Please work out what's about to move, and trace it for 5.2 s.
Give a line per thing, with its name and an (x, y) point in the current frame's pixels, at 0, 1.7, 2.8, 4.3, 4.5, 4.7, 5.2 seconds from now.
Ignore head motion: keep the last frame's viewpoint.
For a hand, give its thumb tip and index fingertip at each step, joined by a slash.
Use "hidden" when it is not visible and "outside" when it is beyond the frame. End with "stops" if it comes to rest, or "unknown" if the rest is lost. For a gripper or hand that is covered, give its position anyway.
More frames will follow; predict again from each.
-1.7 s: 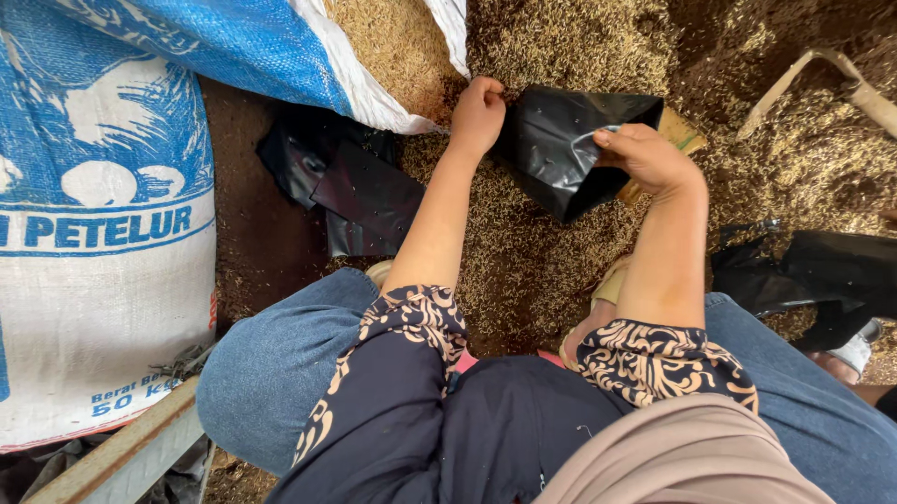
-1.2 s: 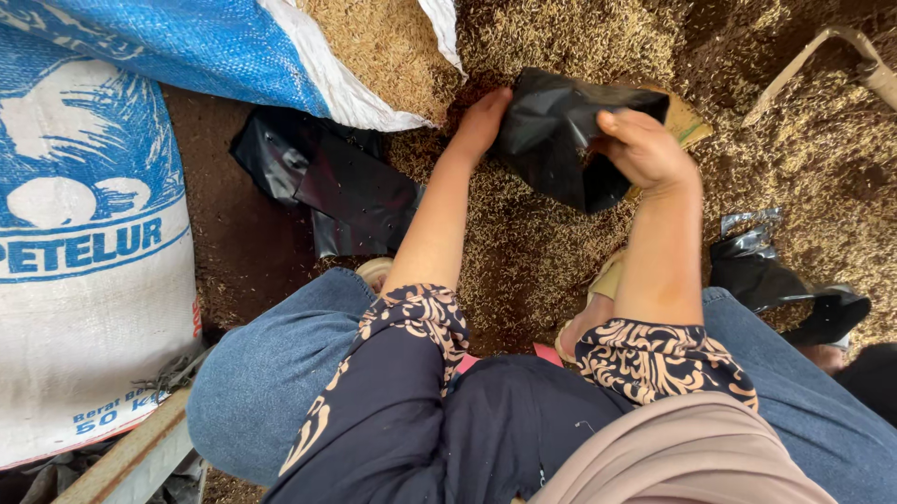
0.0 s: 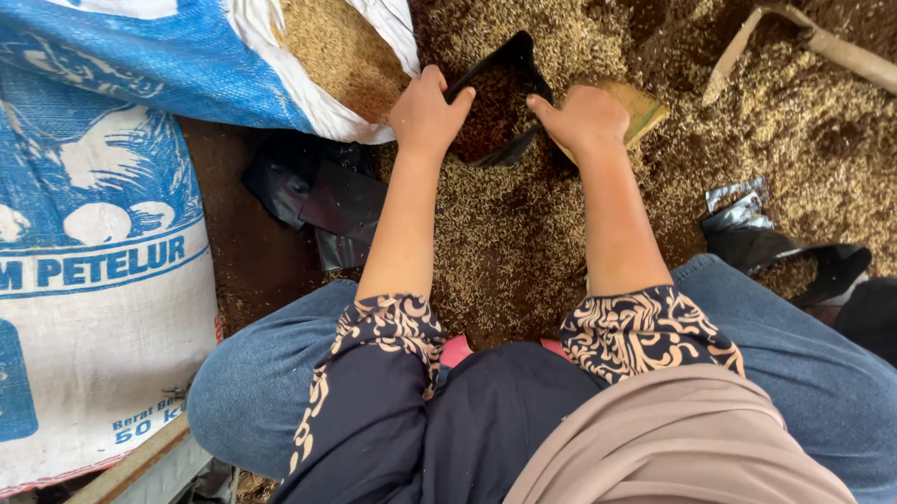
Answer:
black plastic planting bag: (343, 203) (341, 235) (409, 254) (375, 230) (383, 229) (392, 225) (430, 193)
left hand: (460, 86)/(439, 97) (388, 246)/(365, 224) (410, 215)/(411, 213) (376, 219)/(380, 220) (402, 206)/(409, 204) (411, 202)/(417, 199) (410, 193)/(415, 196)
right hand: (536, 107)/(572, 136) (464, 171)/(462, 162) (424, 225)/(421, 212) (411, 205)/(409, 193) (411, 205)/(404, 196) (418, 205)/(415, 196) (472, 161)/(473, 169)

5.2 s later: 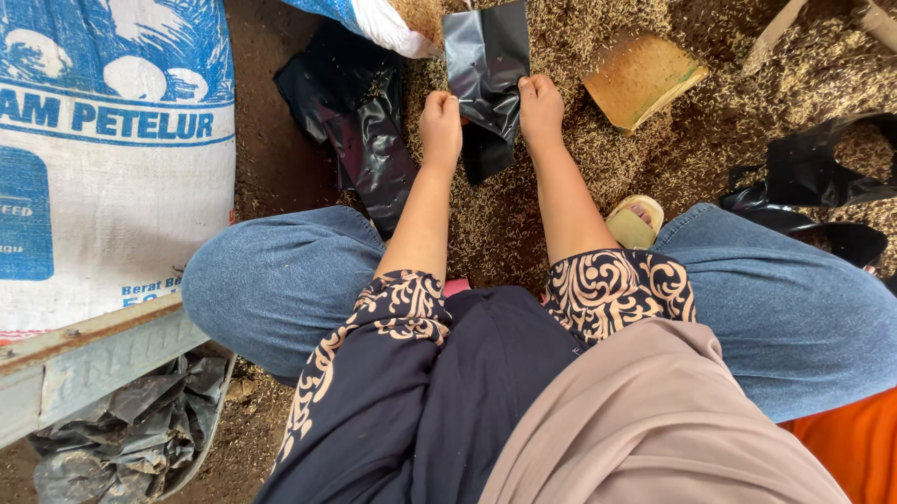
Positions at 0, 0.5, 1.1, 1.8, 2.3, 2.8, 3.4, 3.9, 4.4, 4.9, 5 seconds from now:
black plastic planting bag: (486, 84) (499, 57) (495, 86) (505, 137) (501, 137) (501, 135) (501, 128) (492, 122) (563, 68) (511, 47) (523, 43)
left hand: (457, 94)/(460, 102) (481, 96)/(478, 95) (459, 73)/(465, 75) (497, 124)/(495, 113) (497, 125)/(495, 118) (496, 125)/(494, 119) (493, 121)/(494, 122) (460, 85)/(458, 89) (538, 125)/(526, 59) (494, 52)/(489, 44) (479, 48)/(475, 44)
right hand: (524, 78)/(522, 87) (509, 94)/(512, 94) (500, 113)/(478, 90) (504, 110)/(504, 116) (505, 112)/(502, 119) (503, 112)/(502, 121) (511, 110)/(515, 112) (525, 86)/(529, 85) (589, 51)/(585, 59) (522, 62)/(532, 46) (566, 53)/(568, 38)

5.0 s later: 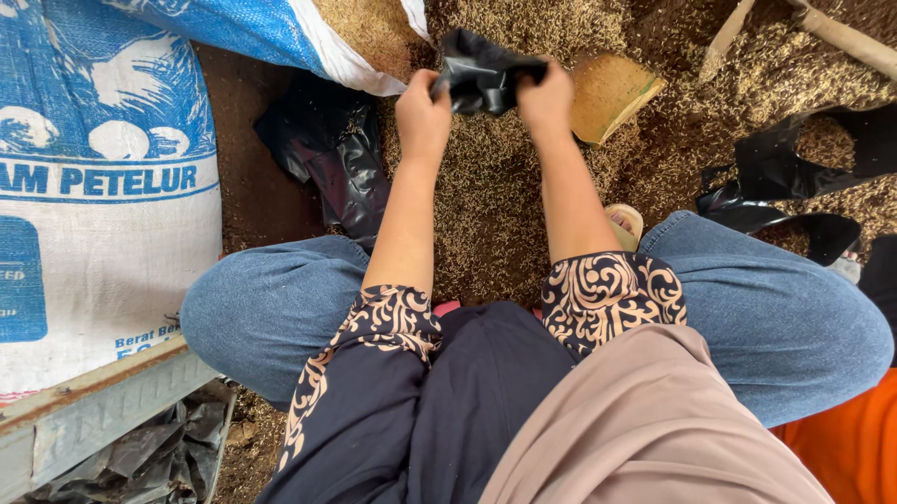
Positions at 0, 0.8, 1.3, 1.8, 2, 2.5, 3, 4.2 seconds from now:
black plastic planting bag: (484, 74) (487, 117) (493, 111) (487, 96) (496, 69) (503, 71) (514, 175) (514, 175)
yellow plastic scoop: (610, 97) (610, 97) (610, 97) (610, 97) (607, 83) (651, 58) (576, 21) (576, 1)
left hand: (442, 84)/(438, 81) (456, 91)/(454, 67) (450, 88)/(458, 72) (425, 78)/(427, 73) (428, 66)/(432, 60) (434, 61)/(429, 64) (489, 103)/(474, 80) (493, 57)/(464, 49)
right hand: (527, 78)/(527, 65) (508, 86)/(498, 83) (488, 143)/(476, 124) (630, 87)/(675, 105) (603, 104)/(639, 108) (665, 103)/(704, 43) (560, 86)/(607, 38) (569, 60)/(606, 39)

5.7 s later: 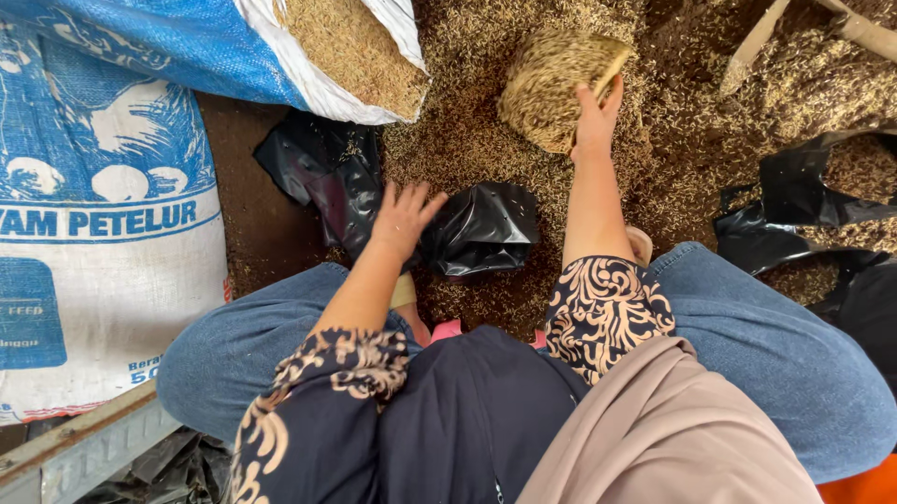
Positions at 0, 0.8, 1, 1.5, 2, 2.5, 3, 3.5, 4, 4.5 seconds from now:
black plastic planting bag: (482, 228) (482, 228) (482, 228) (482, 228) (482, 228) (513, 228) (522, 116) (516, 108) (479, 121) (486, 122)
yellow plastic scoop: (565, 90) (633, 122) (619, 128) (595, 114) (592, 100) (600, 96) (625, 29) (605, 95) (541, 100) (561, 66)
left hand: (413, 226)/(443, 193) (446, 164)/(428, 132) (476, 120)/(440, 117) (584, 80)/(571, 49) (427, 259)/(488, 217) (472, 215)/(475, 211) (477, 81)/(475, 82) (503, 94)/(503, 92) (480, 107)/(474, 117) (463, 120)/(441, 86)
right hand: (574, 85)/(620, 67) (647, 132)/(694, 84) (633, 139)/(677, 100) (597, 118)/(632, 95) (606, 114)/(633, 101) (617, 111)/(628, 97) (676, 33)/(678, 32) (639, 87)/(638, 100) (540, 106)/(597, 70) (554, 82)/(618, 20)

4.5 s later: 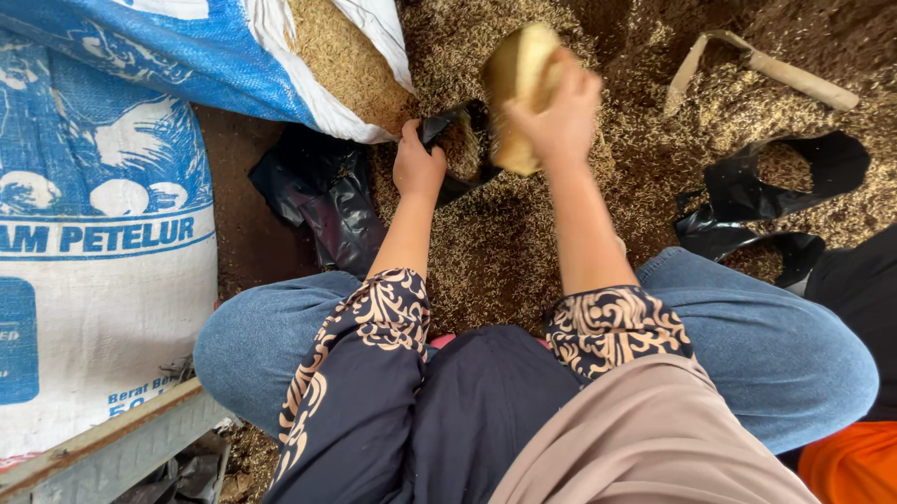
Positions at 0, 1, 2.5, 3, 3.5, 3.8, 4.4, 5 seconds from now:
black plastic planting bag: (457, 148) (447, 117) (475, 122) (475, 122) (475, 122) (475, 122) (463, 136) (471, 132)
yellow plastic scoop: (519, 98) (575, 124) (633, 164) (582, 189) (581, 169) (614, 126) (509, 136) (507, 108)
left hand: (435, 149)/(413, 121) (400, 107)/(393, 118) (456, 187)/(421, 180) (514, 191)/(478, 193) (538, 178)/(535, 135) (520, 139)/(526, 105) (447, 153)/(431, 140) (452, 154)/(432, 136)
right hand: (514, 111)/(562, 59) (486, 117)/(488, 128) (662, 178)/(685, 122) (597, 206)/(611, 173) (597, 190)/(611, 162) (621, 148)/(637, 123) (547, 132)/(561, 128) (537, 55)/(563, 57)

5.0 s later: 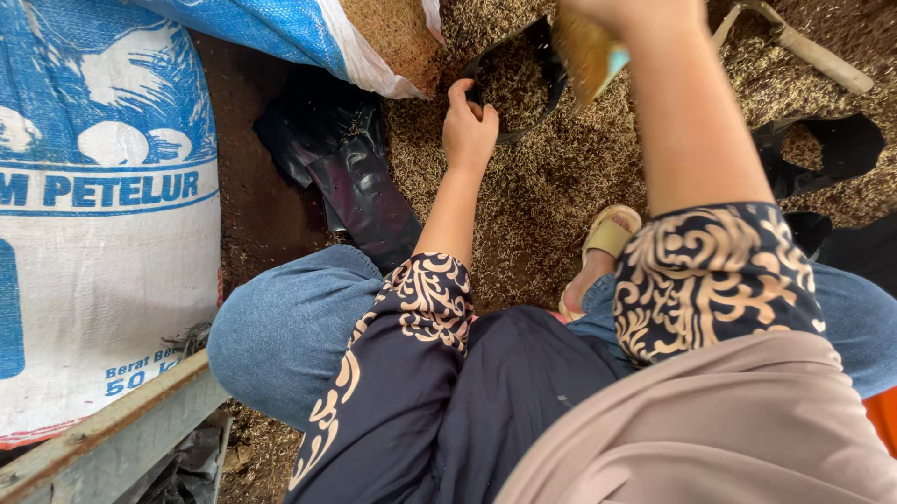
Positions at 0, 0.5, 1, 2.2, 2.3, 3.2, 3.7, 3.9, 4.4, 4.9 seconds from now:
black plastic planting bag: (507, 84) (525, 76) (549, 73) (563, 78) (564, 76) (565, 69) (565, 66) (568, 65) (588, 80) (539, 70)
yellow plastic scoop: (589, 53) (592, 120) (627, 112) stops
left hand: (489, 107)/(467, 84) (492, 70)/(473, 48) (510, 48)/(502, 55) (505, 104)/(497, 75) (505, 120)/(502, 87) (568, 82)/(562, 80) (561, 73)/(552, 71) (559, 71)/(548, 68) (580, 12)/(582, 11) (524, 117)/(508, 114)
right hand: outside/(635, 1) (632, 63)/(633, 83) (600, 58)/(608, 57) (592, 51)/(550, 52) (599, 45)/(556, 44) (548, 59)/(530, 59) (527, 82)/(515, 82) (539, 89)/(533, 87) (610, 98)/(619, 121) (593, 47)/(593, 36)

